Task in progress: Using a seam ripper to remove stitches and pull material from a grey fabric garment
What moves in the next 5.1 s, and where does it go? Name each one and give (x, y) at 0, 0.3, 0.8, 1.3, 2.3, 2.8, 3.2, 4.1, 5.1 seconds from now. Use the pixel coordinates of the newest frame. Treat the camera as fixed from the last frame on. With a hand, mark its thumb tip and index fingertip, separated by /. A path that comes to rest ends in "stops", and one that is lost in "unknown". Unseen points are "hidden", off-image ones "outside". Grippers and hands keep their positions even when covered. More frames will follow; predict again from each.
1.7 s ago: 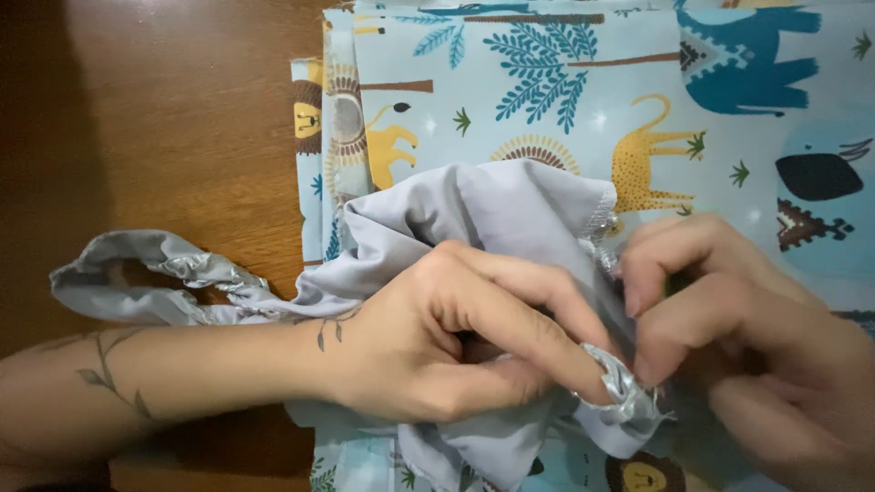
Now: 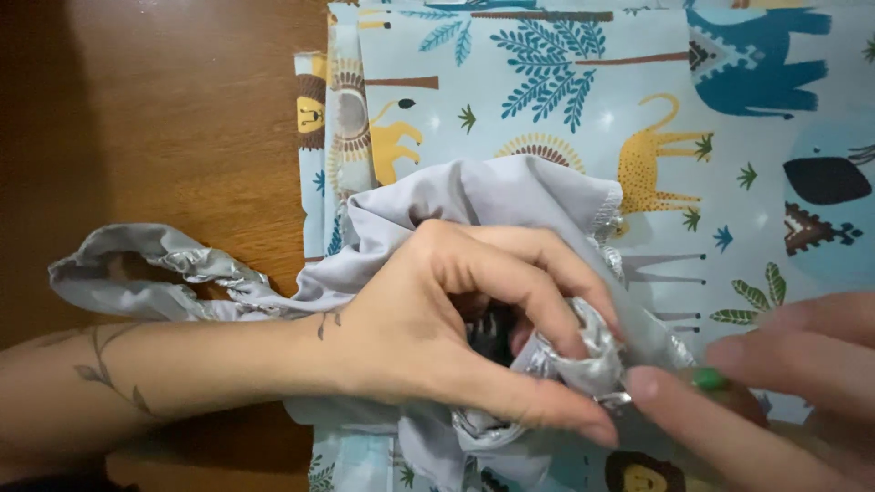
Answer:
grey fabric garment: (472, 239) (469, 241) (464, 239) (464, 234) (430, 249) (347, 303) (421, 335) (444, 262) (437, 275)
green-handled seam ripper: (706, 380) (655, 360) hidden hidden hidden (615, 434) (737, 400) hidden (712, 353)
left hand: (578, 431)/(582, 370) (584, 452)/(589, 403) (596, 428)/(563, 404) (579, 355)/(586, 382) (592, 443)/(566, 398) (671, 404)/(668, 413) (603, 420)/(615, 381) (598, 424)/(619, 404) (589, 430)/(610, 409)
right hand: (675, 444)/(640, 374) (620, 453)/(593, 368) (591, 417)/(616, 400) (664, 376)/(644, 340) (607, 392)/(684, 339) (601, 399)/(600, 402) (643, 425)/(696, 345) (704, 418)/(666, 353) (744, 345)/(656, 350)

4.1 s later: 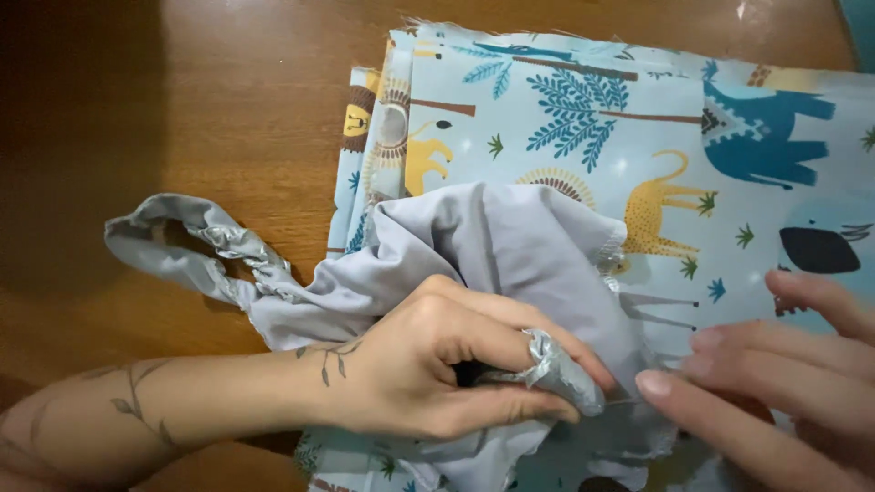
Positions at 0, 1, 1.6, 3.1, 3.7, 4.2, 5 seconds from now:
grey fabric garment: (458, 267) (450, 277) (451, 277) (453, 283) stops
green-handled seam ripper: hidden (685, 391) (685, 378) (645, 359) (688, 361) (677, 398) (689, 395)
left hand: (568, 420)/(589, 408) (560, 425)/(581, 412) (559, 421)/(578, 410) (565, 442)/(573, 420) (564, 436)/(584, 417) stops
right hand: (671, 451)/(642, 383) (716, 389)/(635, 381) (681, 419)/(636, 388) (648, 382)/(601, 408) (690, 410)/(633, 380) (691, 398)/(629, 406) (695, 411)/(630, 386)

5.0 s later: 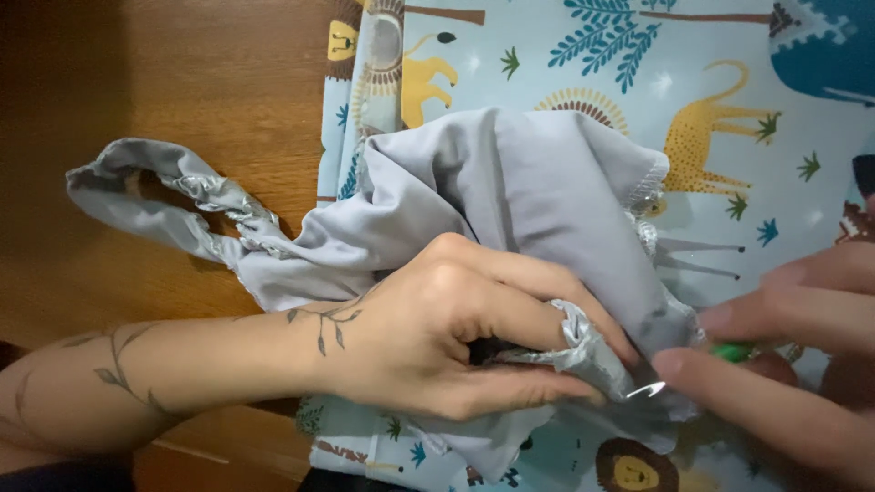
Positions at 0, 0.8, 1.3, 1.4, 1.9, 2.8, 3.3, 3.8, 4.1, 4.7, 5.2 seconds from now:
green-handled seam ripper: (729, 353) (721, 350) (710, 351) (710, 344) (708, 331) (696, 345) (707, 335) (720, 332) (721, 334) stops
right hand: (733, 369)/(660, 344) (732, 369)/(654, 347) (700, 388)/(649, 359) (693, 390)/(648, 368) (704, 359)/(650, 359) (701, 395)/(635, 367) (739, 375)/(647, 357) (718, 408)/(662, 343) (701, 391)/(657, 340) (736, 385)/(672, 394) (715, 388)/(666, 339)

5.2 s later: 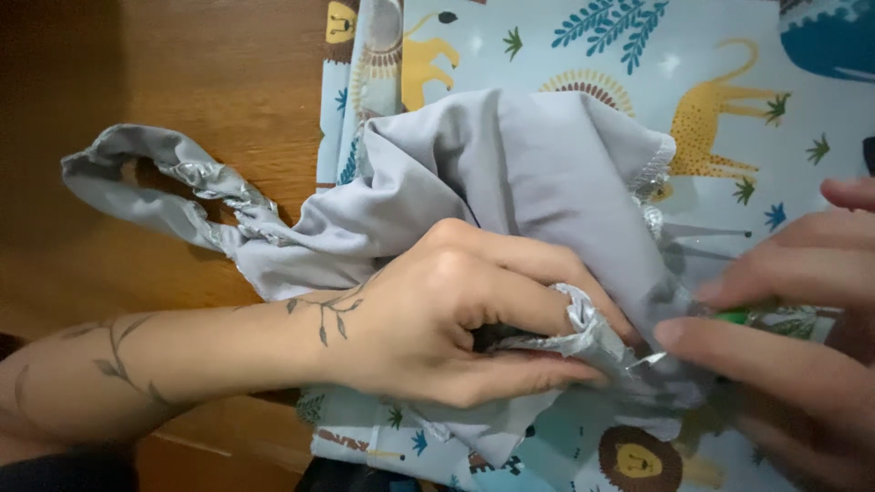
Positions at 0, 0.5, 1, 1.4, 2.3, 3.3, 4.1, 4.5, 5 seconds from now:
green-handled seam ripper: (733, 318) (727, 317) (723, 312) (740, 292) (726, 307) (726, 315) (726, 306) (723, 282) (736, 296)
left hand: (596, 378)/(620, 359) (596, 380)/(613, 362) (596, 383)/(623, 360) (597, 383)/(623, 365) (596, 381)/(620, 365) (597, 384)/(589, 366) (599, 382)/(623, 367) stops
right hand: (719, 375)/(670, 326) (713, 367)/(667, 322) (728, 358)/(659, 326) (731, 311)/(671, 325) (735, 339)/(658, 322) (732, 363)/(666, 323) (748, 333)/(651, 321) (694, 307)/(646, 333) (750, 349)/(663, 319)

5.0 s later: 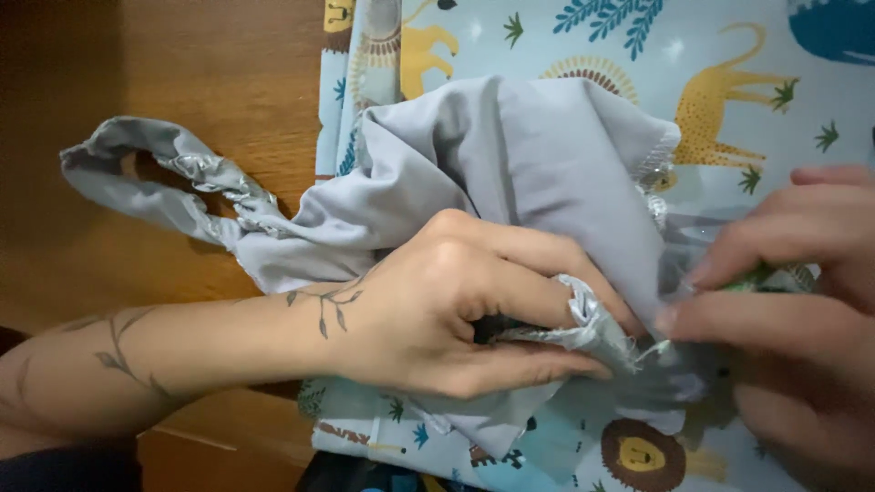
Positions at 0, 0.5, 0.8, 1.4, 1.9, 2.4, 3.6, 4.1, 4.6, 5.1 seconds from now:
green-handled seam ripper: (740, 287) (723, 299) (715, 301) (715, 281) (730, 264) (725, 276) (733, 318) (724, 317) (715, 324) (731, 312)
left hand: (599, 374)/(625, 353) (598, 375)/(612, 357) (596, 375)/(617, 356) (593, 379)/(627, 367) (596, 390)/(601, 366) (597, 387)/(612, 364) stops
right hand: (754, 341)/(665, 311) (750, 353)/(664, 313) (744, 368)/(652, 317) (693, 304)/(646, 342) (719, 297)/(663, 315) (693, 299)/(650, 312) (733, 362)/(669, 317) (706, 379)/(652, 321) (717, 384)/(652, 334) (717, 361)/(664, 314)

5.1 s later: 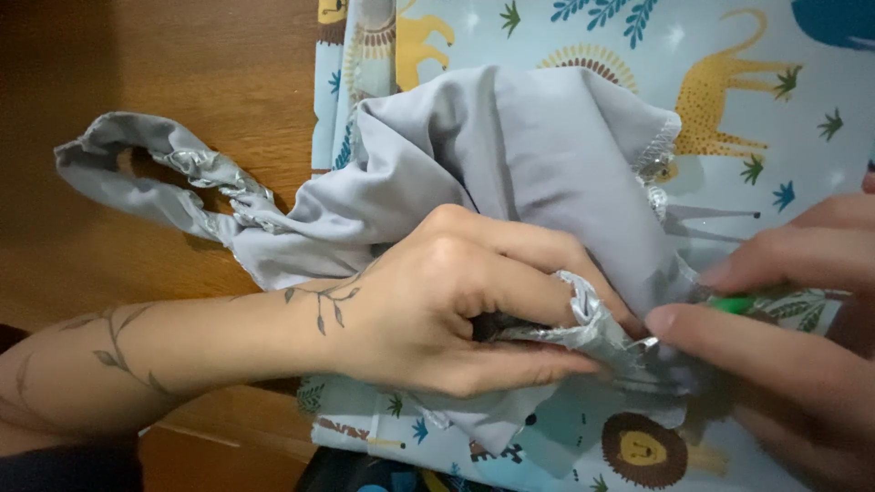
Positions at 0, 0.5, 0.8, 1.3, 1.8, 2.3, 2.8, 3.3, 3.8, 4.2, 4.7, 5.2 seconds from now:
green-handled seam ripper: (731, 305) (723, 313) (720, 295) (718, 285) (725, 306) (726, 308) (720, 309) (728, 277) hidden hidden hidden (705, 386)
left hand: (595, 374)/(611, 353) (596, 373)/(616, 353) (594, 382)/(601, 360) (579, 368)/(548, 364) (581, 365)/(576, 366) (581, 371)/(590, 363) (588, 371)/(582, 363) (590, 367)/(595, 360) (604, 369)/(617, 350) (607, 368)/(614, 350) (610, 368)/(634, 346) (615, 371)/(620, 346)
right hand: (717, 355)/(664, 308) (725, 348)/(652, 314) (728, 316)/(644, 316) (695, 309)/(641, 327) (738, 352)/(655, 317) (730, 355)/(659, 315) (725, 344)/(649, 313) (716, 321)/(661, 345) (662, 384)/(685, 291) (669, 362)/(664, 336) (698, 329)/(693, 290) (670, 374)/(668, 316)

